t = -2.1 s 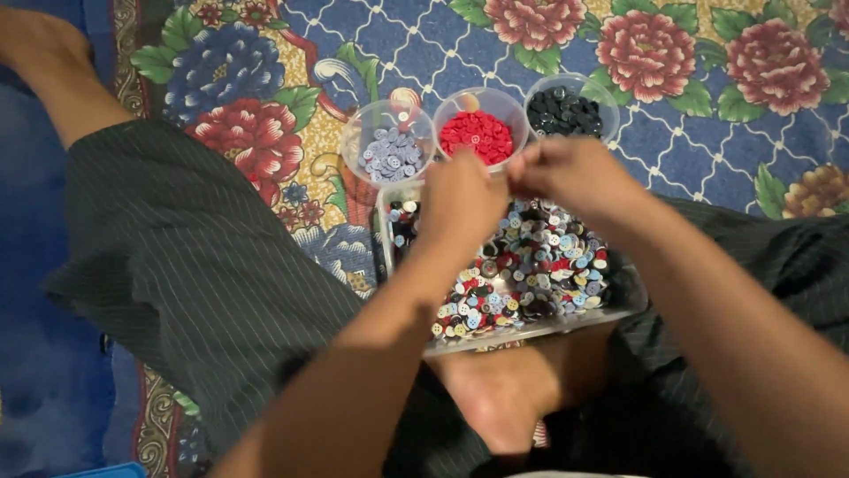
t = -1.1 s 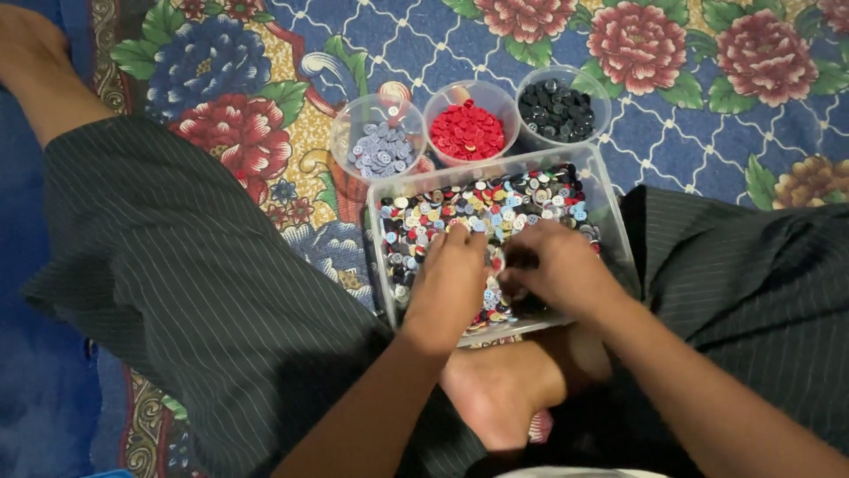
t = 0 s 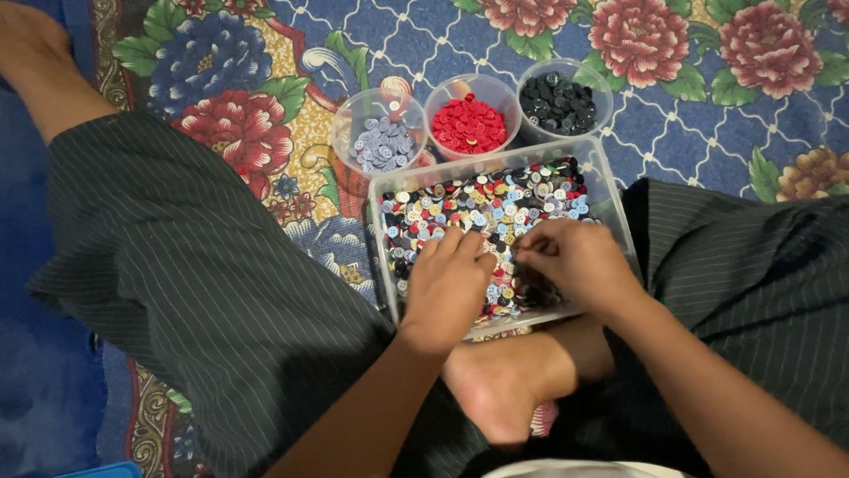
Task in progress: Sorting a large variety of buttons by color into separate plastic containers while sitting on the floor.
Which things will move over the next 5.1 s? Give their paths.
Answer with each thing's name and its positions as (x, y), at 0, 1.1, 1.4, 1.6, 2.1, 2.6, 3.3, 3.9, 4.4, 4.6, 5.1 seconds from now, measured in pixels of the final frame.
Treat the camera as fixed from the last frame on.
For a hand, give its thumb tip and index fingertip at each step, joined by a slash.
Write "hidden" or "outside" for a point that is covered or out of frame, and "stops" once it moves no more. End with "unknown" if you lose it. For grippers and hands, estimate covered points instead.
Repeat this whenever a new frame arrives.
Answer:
left hand: (488, 273)/(485, 267) (498, 277)/(496, 274) (490, 280)/(493, 274) (495, 279)/(494, 268) (472, 251)/(477, 252) (500, 248)/(492, 256) (494, 275)/(501, 260) (498, 281)/(509, 278) (502, 275)/(515, 276) stops
right hand: (526, 262)/(525, 250) (516, 273)/(520, 266) (555, 247)/(551, 237) (542, 259)/(535, 259) (545, 249)/(553, 238) (520, 286)/(525, 278) (526, 279)/(529, 266) (518, 277)/(530, 269) (561, 229)/(559, 229) (532, 268)/(535, 257) (526, 273)/(525, 263)

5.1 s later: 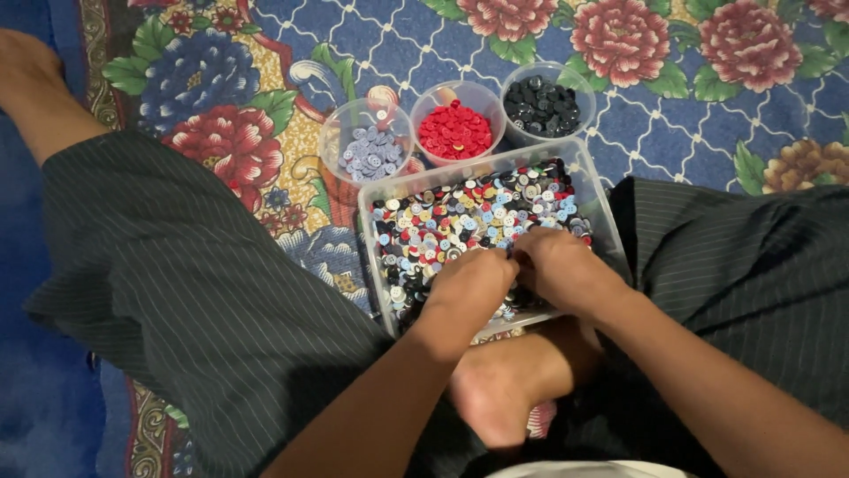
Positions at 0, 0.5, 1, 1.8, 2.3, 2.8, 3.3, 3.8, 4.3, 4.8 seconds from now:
left hand: (488, 273)/(502, 274) (485, 266)/(488, 267) (480, 268)/(477, 267) (470, 296)/(465, 289) (486, 284)/(483, 277) (487, 270)/(493, 271) (470, 263)/(473, 261) (473, 283)/(472, 291) (477, 287)/(478, 290) (457, 269)/(467, 272)
right hand: (518, 273)/(516, 263) (527, 269)/(525, 266) (517, 260)/(533, 253) (506, 288)/(519, 274) (507, 299)/(514, 288) (536, 251)/(537, 244) (505, 303)/(506, 294) (506, 296)/(509, 288) (510, 290)/(505, 291) (484, 314)/(491, 308)

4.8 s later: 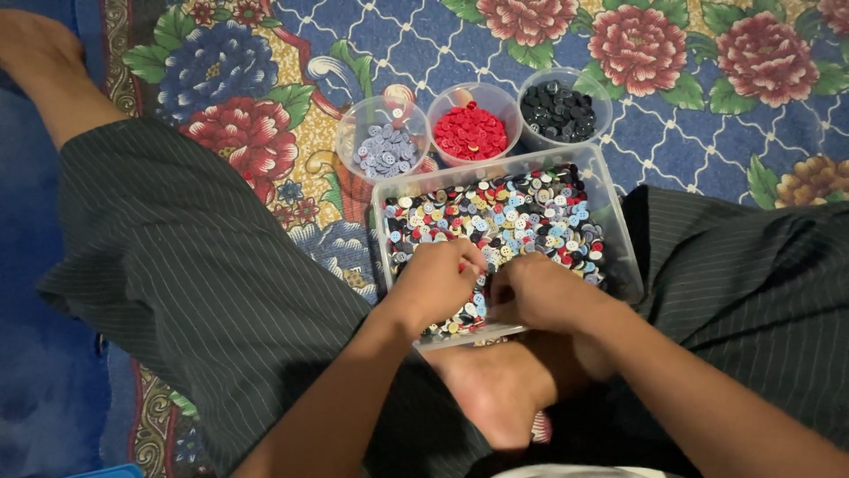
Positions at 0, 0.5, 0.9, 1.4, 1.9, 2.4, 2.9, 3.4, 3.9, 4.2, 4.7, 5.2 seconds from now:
small red buttons: hidden hidden hidden hidden (534, 249) (545, 260) (545, 260) (547, 257) (535, 231) (504, 126) (492, 128) hidden
small red buttons: (466, 266) (484, 282) hidden hidden hidden hidden hidden hidden hidden (478, 106) (462, 120) hidden
left hand: (468, 270)/(478, 273) (487, 297)/(489, 294) (479, 292)/(480, 287) (485, 290)/(489, 282) (501, 301)/(501, 301) (500, 304)/(501, 303) (500, 289)/(503, 290) (503, 290)/(508, 293) (512, 246)/(504, 249) (486, 119)/(477, 121) (466, 118)/(465, 131) (440, 150)/(440, 154)
right hand: (493, 315)/(500, 309) (500, 307)/(507, 301) (506, 312)/(511, 304) (530, 260)/(542, 279) (540, 265)/(536, 266) (556, 247)/(543, 251) (554, 251)/(542, 254) (556, 249)/(542, 253) (542, 223)/(530, 227) (506, 105)/(488, 114) (484, 150)/(488, 138) (481, 141)/(482, 136)

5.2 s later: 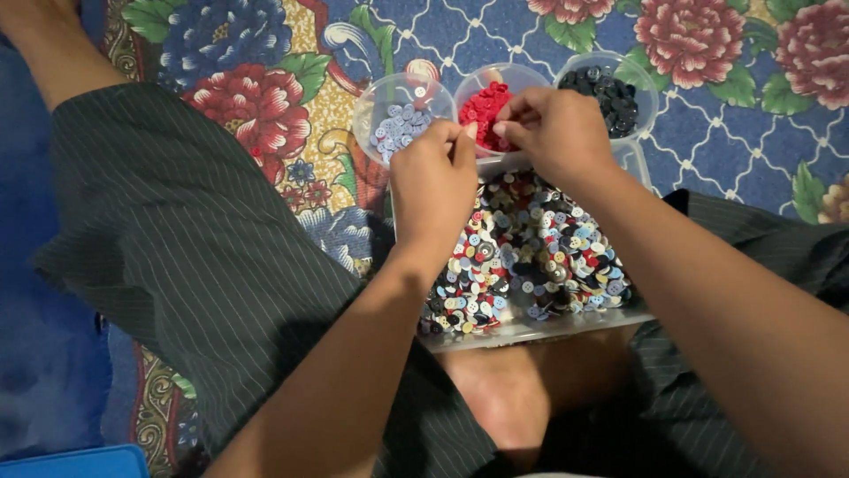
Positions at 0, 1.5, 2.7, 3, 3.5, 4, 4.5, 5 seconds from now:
left hand: (465, 139)/(465, 144) (483, 258)/(463, 208) (455, 260)/(471, 242) (489, 273)/(481, 253) (489, 287)/(488, 273) (515, 298)/(510, 282) (518, 294)/(516, 275) (499, 273)/(525, 245)
right hand: (506, 132)/(508, 127) (534, 222)/(531, 218) (470, 227)/(462, 218) (552, 233)/(537, 224) (537, 296)/(527, 284) (531, 259)/(522, 238) (572, 268)/(559, 263) (550, 269)/(548, 249)

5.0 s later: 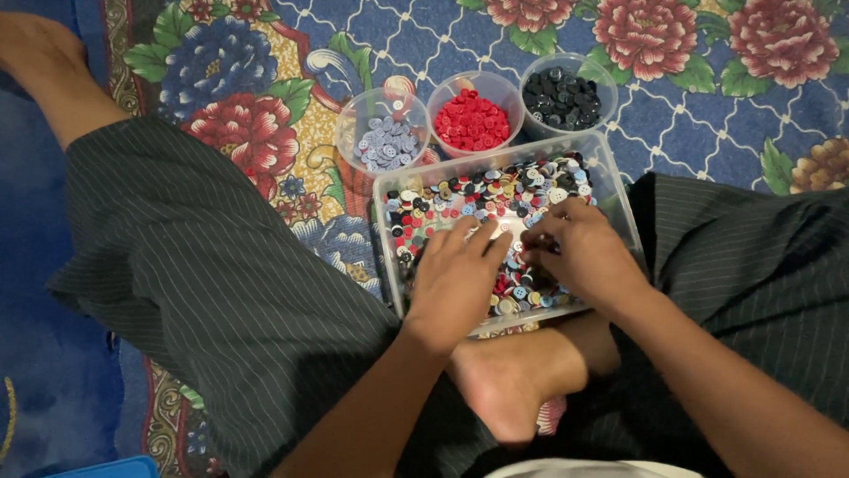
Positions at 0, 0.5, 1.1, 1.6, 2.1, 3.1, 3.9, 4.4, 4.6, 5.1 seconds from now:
left hand: (485, 267)/(508, 238) (482, 247)/(487, 241) (514, 228)/(503, 214) (498, 223)/(498, 216) (493, 231)/(498, 225) (480, 240)/(490, 239) (477, 236)/(485, 226) (481, 249)/(488, 228) (502, 224)/(495, 224) (512, 232)/(501, 239)
right hand: (536, 260)/(534, 241) (550, 234)/(560, 227) (547, 233)/(543, 220) (546, 237)/(531, 230) (534, 240)/(532, 229) (529, 227)/(530, 221) (540, 242)/(528, 236) (521, 215)/(518, 212) (517, 227)/(517, 218) (543, 201)/(539, 201)

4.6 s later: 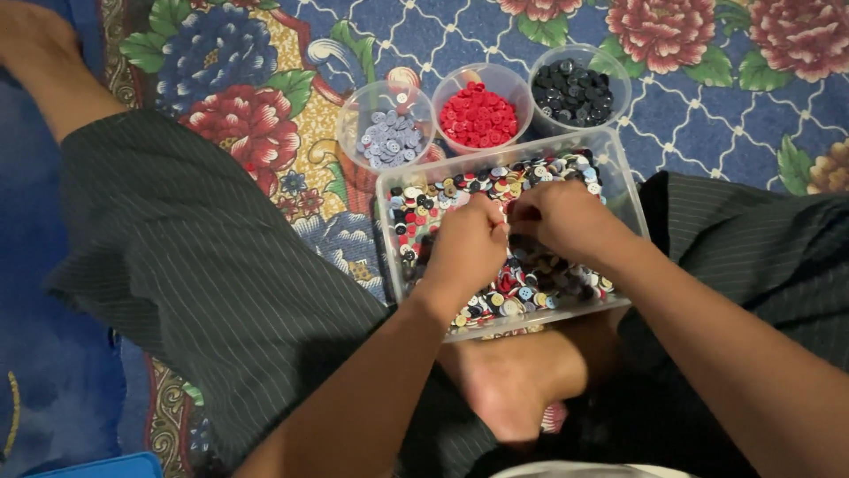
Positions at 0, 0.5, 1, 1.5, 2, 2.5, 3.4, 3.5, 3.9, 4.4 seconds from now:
small red buttons: hidden (541, 208) (563, 201) hidden hidden hidden hidden hidden hidden (548, 198)
left hand: (503, 227)/(497, 227) (514, 236)/(503, 242) (495, 248)/(496, 245) (492, 249)/(494, 246) (503, 248)/(494, 248) (483, 223)/(478, 220) (483, 211)/(475, 229) (475, 213)/(471, 229) (502, 202)/(496, 216) (483, 216)/(480, 205)
right hand: (519, 230)/(519, 221) (546, 204)/(542, 204) (557, 180)/(544, 191) (509, 219)/(515, 210) (550, 211)/(556, 213) (498, 206)/(510, 206) (501, 199)/(503, 189) (500, 204)/(503, 197) (521, 218)/(521, 215) (546, 209)/(547, 188)

